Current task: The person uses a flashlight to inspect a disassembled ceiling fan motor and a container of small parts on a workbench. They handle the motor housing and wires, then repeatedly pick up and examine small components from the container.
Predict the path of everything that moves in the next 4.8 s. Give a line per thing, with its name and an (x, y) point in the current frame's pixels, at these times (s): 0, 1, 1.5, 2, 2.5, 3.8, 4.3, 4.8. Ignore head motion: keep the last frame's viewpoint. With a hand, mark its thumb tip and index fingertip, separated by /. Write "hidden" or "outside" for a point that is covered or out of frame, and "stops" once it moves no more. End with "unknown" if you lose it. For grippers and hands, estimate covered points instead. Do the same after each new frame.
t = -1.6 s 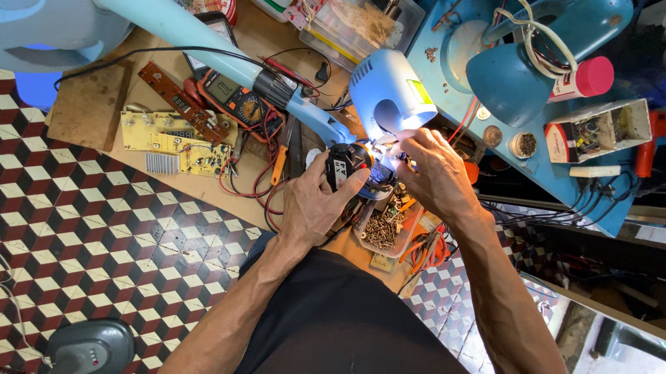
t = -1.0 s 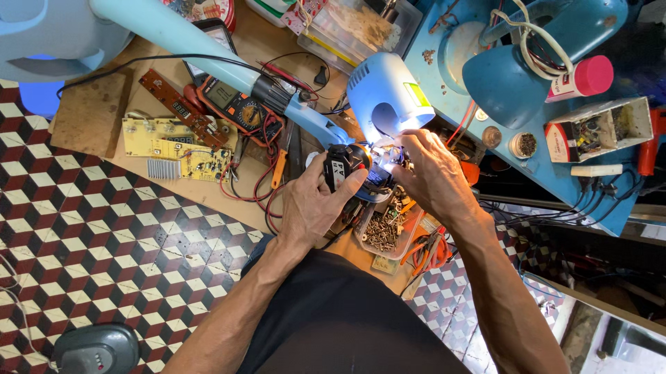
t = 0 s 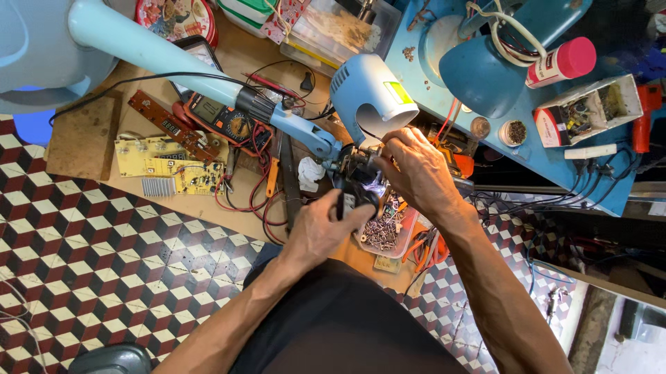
black headlamp flashlight with orange rim and white label: (355, 202) (397, 228) (391, 235) (433, 230) (471, 261) (434, 275) (422, 271) (419, 271)
left hand: (365, 211)/(355, 210) (410, 240)/(400, 233) (404, 252)/(392, 237) (438, 273)/(430, 208) (387, 170)/(395, 153) (319, 123)/(319, 116) (317, 115)/(315, 107) (315, 121)/(315, 110)
right hand: (376, 162)/(386, 153) (369, 166)/(378, 158) (376, 164)/(381, 157) (420, 250)/(441, 226) (449, 259)/(488, 246) (427, 272)/(446, 267) (417, 269)/(431, 263) (416, 268)/(424, 261)

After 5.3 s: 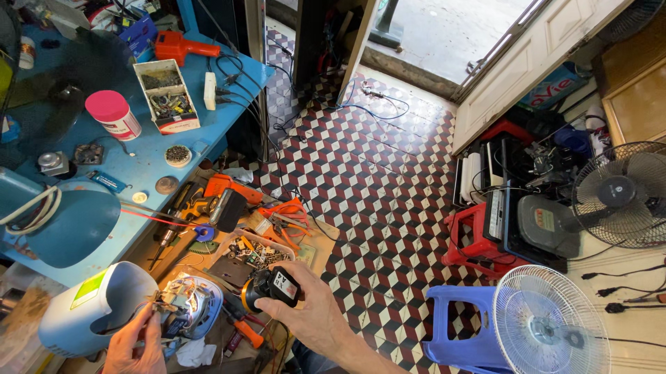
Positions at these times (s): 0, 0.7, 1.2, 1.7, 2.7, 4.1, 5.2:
black headlamp flashlight with orange rim and white label: (271, 288) (302, 262) (288, 252) (224, 209) (269, 241) (271, 250) (261, 258)
light blue plastic fan motor cover with green sticker: (97, 308) (97, 308) (97, 308) (97, 308) (97, 308) (97, 334) (172, 312)
left hand: (157, 317)/(151, 307) (166, 295)/(160, 293) (125, 348)/(125, 346) (163, 371)/(162, 362) (100, 247)/(102, 241) outside/(17, 329) (200, 340)/(134, 302)
right hand: (261, 304)/(269, 274) (299, 272)/(301, 250) (278, 262)/(283, 239) (222, 221)/(220, 200) (264, 253)/(275, 227) (272, 263)/(272, 237) (261, 273)/(264, 244)

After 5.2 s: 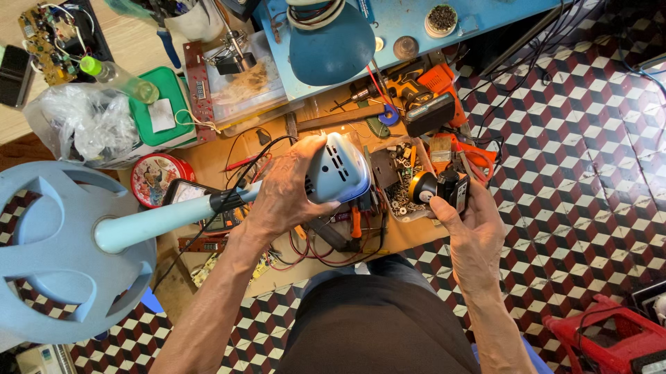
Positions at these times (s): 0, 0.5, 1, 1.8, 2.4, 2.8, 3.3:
black headlamp flashlight with orange rim and white label: (440, 189) (433, 188) (438, 182) (439, 172) (377, 164) (351, 156) (340, 166)
light blue plastic fan motor cover with green sticker: (335, 169) (336, 173) (342, 177) (342, 178) (338, 174) (344, 179) (352, 185)
left hand: (337, 207)/(322, 140) (336, 210)/(326, 142) (335, 212)/(331, 145) (337, 213)/(327, 141) (342, 210)/(317, 143) (353, 214)/(317, 155) (354, 216)/(310, 159)
right hand: (435, 204)/(449, 179) (429, 202)/(439, 177) (435, 195)/(443, 172) (434, 183)/(441, 164) (363, 183)/(384, 133) (338, 171)/(356, 120) (331, 183)/(342, 132)

